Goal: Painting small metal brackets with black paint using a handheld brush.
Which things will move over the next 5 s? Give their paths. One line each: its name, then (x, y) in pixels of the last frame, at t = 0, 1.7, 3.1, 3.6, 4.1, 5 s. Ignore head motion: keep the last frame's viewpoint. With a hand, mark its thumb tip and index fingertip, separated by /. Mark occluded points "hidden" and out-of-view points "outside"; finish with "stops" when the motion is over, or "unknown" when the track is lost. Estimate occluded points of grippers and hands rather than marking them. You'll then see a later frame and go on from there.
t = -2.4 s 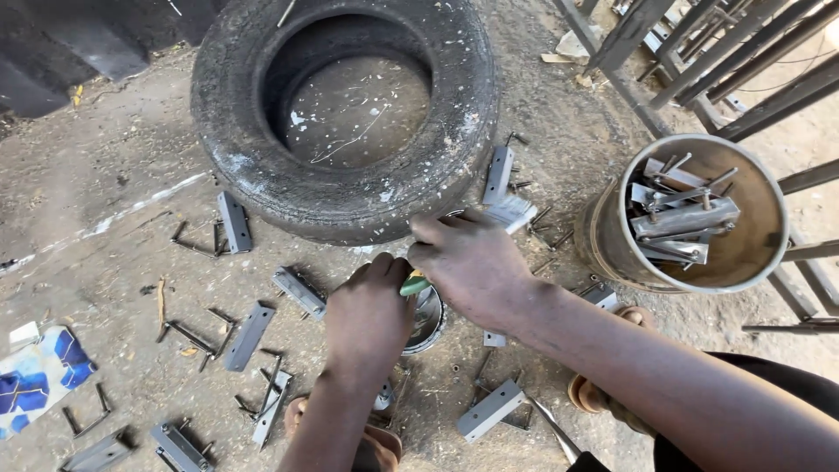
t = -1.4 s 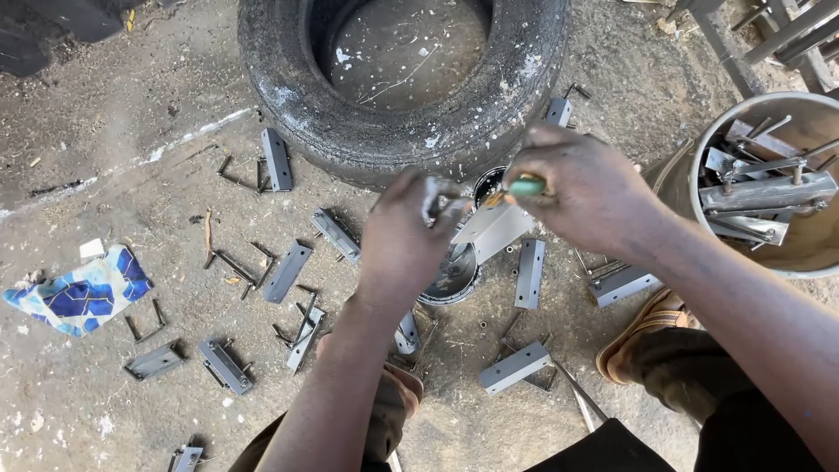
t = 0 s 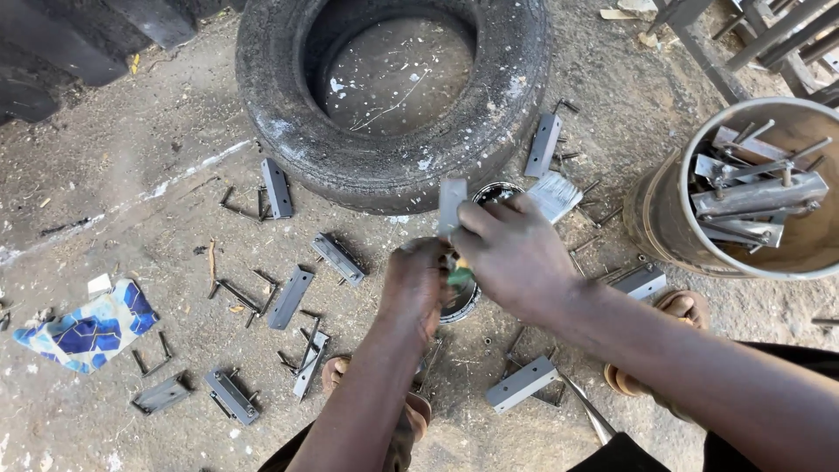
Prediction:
green-tipped wooden paintbrush: (531, 214) outside (709, 125) (670, 141) (629, 156) (614, 210)
grey angle bracket with holes: (452, 216) (533, 213) (538, 222) (533, 218) (532, 211) (495, 165)
metal clamp with two bolts: hidden outside (748, 33) (717, 48) (645, 81) (596, 145)
left hand: (453, 244)/(458, 253) (501, 254)/(500, 256) (480, 244)/(486, 245) (486, 234)/(489, 243) (490, 232)/(494, 244) (460, 216)/(473, 219)
right hand: (443, 265)/(468, 244) outside (746, 46)/(758, 39) (745, 44)/(729, 54) (669, 78)/(669, 76) (610, 126)/(600, 135)

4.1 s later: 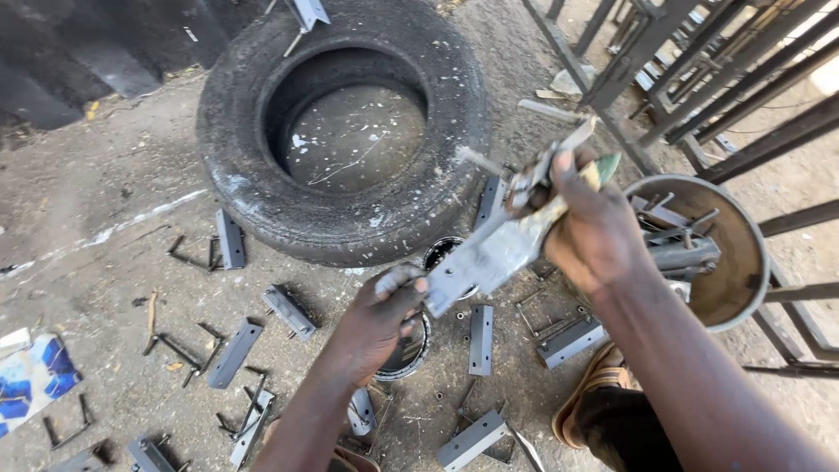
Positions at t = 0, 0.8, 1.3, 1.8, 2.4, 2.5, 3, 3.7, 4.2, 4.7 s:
green-tipped wooden paintbrush: (540, 220) (531, 267) (504, 271) (504, 273) (502, 270) (502, 270) (503, 268) (512, 266) (510, 276) (488, 215)
grey angle bracket with holes: (465, 265) (431, 223) (433, 219) (433, 220) (427, 214) (427, 214) (425, 213) (424, 218) (453, 230) (443, 232)
metal clamp with two bolts: (548, 160) (513, 210) (486, 217) (484, 219) (478, 218) (478, 217) (476, 216) (474, 216) (472, 233) (455, 233)
left hand: (426, 284)/(431, 296) (399, 269)/(411, 272) (402, 265)/(413, 264) (402, 261)/(413, 267) (399, 263)/(407, 268) (398, 264)/(407, 270) (397, 265)/(406, 269) (398, 268)/(407, 275) (420, 281)/(428, 279) (409, 273)/(412, 268)
right hand: (565, 158)/(565, 157) (523, 195)/(517, 201) (493, 206)/(487, 206) (489, 208)/(480, 211) (485, 212)/(476, 218) (485, 212)/(476, 219) (482, 210)/(475, 187) (484, 214)/(483, 189) (468, 221)/(479, 205) (458, 233)/(471, 224)

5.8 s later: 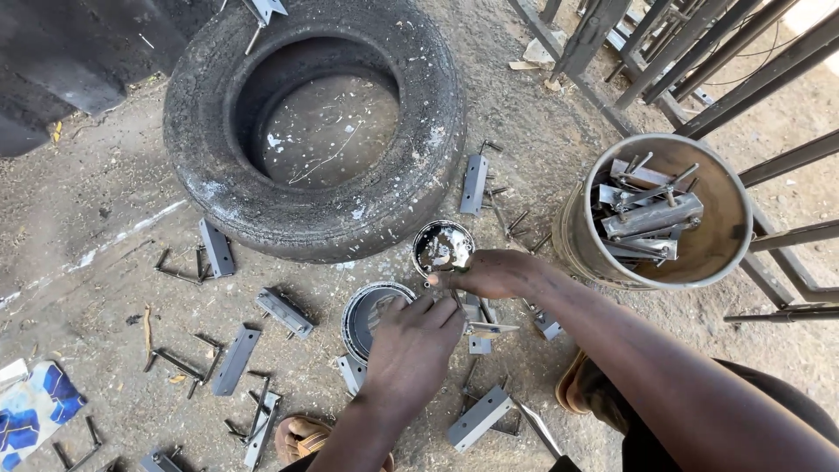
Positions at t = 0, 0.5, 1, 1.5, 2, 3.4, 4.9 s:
green-tipped wooden paintbrush: hidden (495, 280) (477, 312) (453, 327) (451, 332) (390, 315) (395, 319)
grey angle bracket with holes: (456, 308) (416, 276) (412, 241) (392, 237) (387, 246) (282, 334) (309, 339)
metal clamp with two bolts: (488, 319) (450, 288) (426, 272) (415, 300) (410, 309) hidden hidden
left hand: (432, 332)/(459, 319) (402, 299)/(407, 290) (404, 279)/(417, 305) (383, 245)/(424, 274) (388, 245)/(424, 275) (281, 324)/(270, 356) (292, 324)/(272, 358)
right hand: (431, 281)/(471, 295) (439, 267)/(467, 268) (413, 241)/(429, 270) (384, 256)/(394, 276) (378, 270)/(393, 290) (397, 315)/(400, 304) (403, 323)/(401, 324)

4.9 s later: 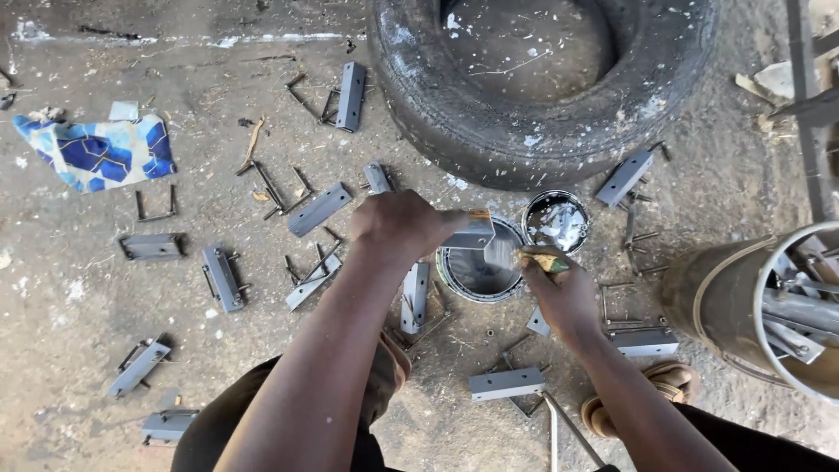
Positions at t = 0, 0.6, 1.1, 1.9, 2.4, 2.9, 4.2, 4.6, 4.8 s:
green-tipped wooden paintbrush: (522, 258) (506, 279) (582, 248) (570, 244) (552, 249) (583, 237) (694, 245) (690, 258) (705, 267)
grey angle bracket with holes: (461, 231) (469, 235) (473, 242) (485, 252) (486, 250) (485, 246) (519, 214) (512, 201) (499, 191)
metal clamp with two bolts: hidden hidden hidden hidden hidden hidden (474, 208) (467, 198) (461, 193)
left hand: (465, 208)/(409, 228) (464, 213)/(409, 221) (470, 216)/(411, 226) (489, 222)/(430, 235) (493, 218)/(432, 236) (482, 216)/(429, 231) (495, 256)/(484, 174) (492, 244)/(467, 181) (486, 235)/(468, 152)
right hand: (532, 267)/(522, 266) (518, 299)/(510, 289) (585, 276)/(580, 263) (573, 251)/(570, 240) (559, 261)/(555, 247) (581, 248)/(578, 234) (697, 278)/(680, 247) (704, 287)/(673, 251) (718, 287)/(692, 260)

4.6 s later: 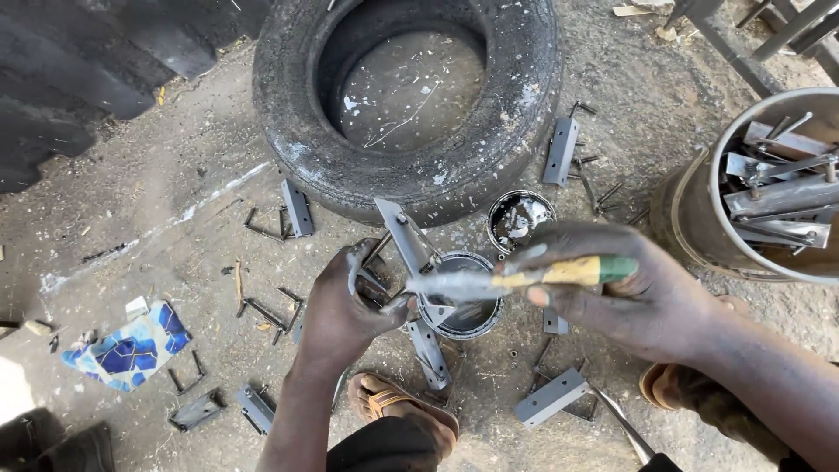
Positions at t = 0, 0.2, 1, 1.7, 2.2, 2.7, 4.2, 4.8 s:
green-tipped wooden paintbrush: (514, 278) (532, 279) (518, 255) outside outside (738, 452) (588, 244) (548, 250)
grey angle bracket with holes: (414, 260) (398, 257) (390, 251) (423, 256) (492, 304) (575, 361) (452, 253) (447, 258)
metal clamp with two bolts: (372, 278) (365, 278) (360, 273) (389, 278) hidden hidden (430, 270) (424, 272)
metal clamp with two bolts: hidden hidden hidden hidden (736, 425) (716, 410) (535, 233) (495, 247)
left hand: (412, 307)/(369, 262) (403, 302)/(357, 239) (394, 294)/(353, 248) (422, 302)/(385, 278) unknown
right hand: (534, 300)/(500, 277) (550, 292)/(520, 276) (554, 258)/(533, 253) outside outside (718, 433)/(727, 429) (544, 232)/(542, 241) (504, 235)/(505, 250)

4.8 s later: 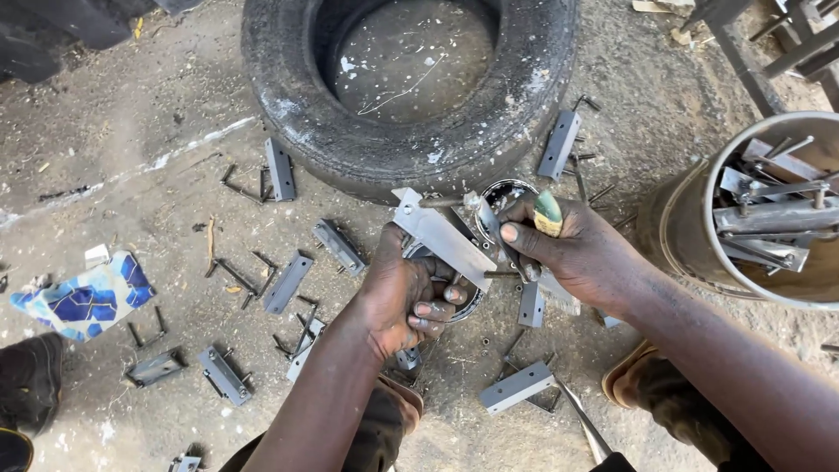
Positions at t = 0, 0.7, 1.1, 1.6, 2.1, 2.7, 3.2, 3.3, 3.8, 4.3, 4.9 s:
green-tipped wooden paintbrush: (551, 243) (536, 231) (540, 225) (537, 224) (543, 244) (527, 235) (538, 260) (538, 257) (532, 226) (522, 225) (514, 226)
grey angle bracket with holes: (443, 239) (446, 239) (437, 231) (441, 228) (437, 227) (448, 232) (456, 239) (458, 239) (461, 239) (456, 234) (455, 235)
metal clamp with two bolts: (496, 233) (490, 238) (493, 228) (491, 228) (501, 225) (494, 239) (498, 248) (498, 247) (492, 247) (482, 244) (478, 245)
left hand: (400, 223)/(460, 280) (412, 220)/(461, 274) (402, 214)/(454, 264) (411, 214)/(458, 269) (404, 211)/(451, 263) (422, 214)/(464, 268) (422, 223)/(456, 276) (424, 226)/(459, 275) (437, 221)/(473, 279) (429, 222)/(476, 275) (436, 229)/(472, 276)
right hand: (507, 221)/(504, 237) (496, 230)/(494, 238) (502, 216)/(499, 231) (502, 220)/(502, 237) (517, 207)/(512, 239) (488, 215)/(498, 254) (491, 217)/(499, 242) (488, 205)/(504, 241) (481, 209)/(526, 239) (475, 214)/(523, 242) (469, 213)/(515, 246)

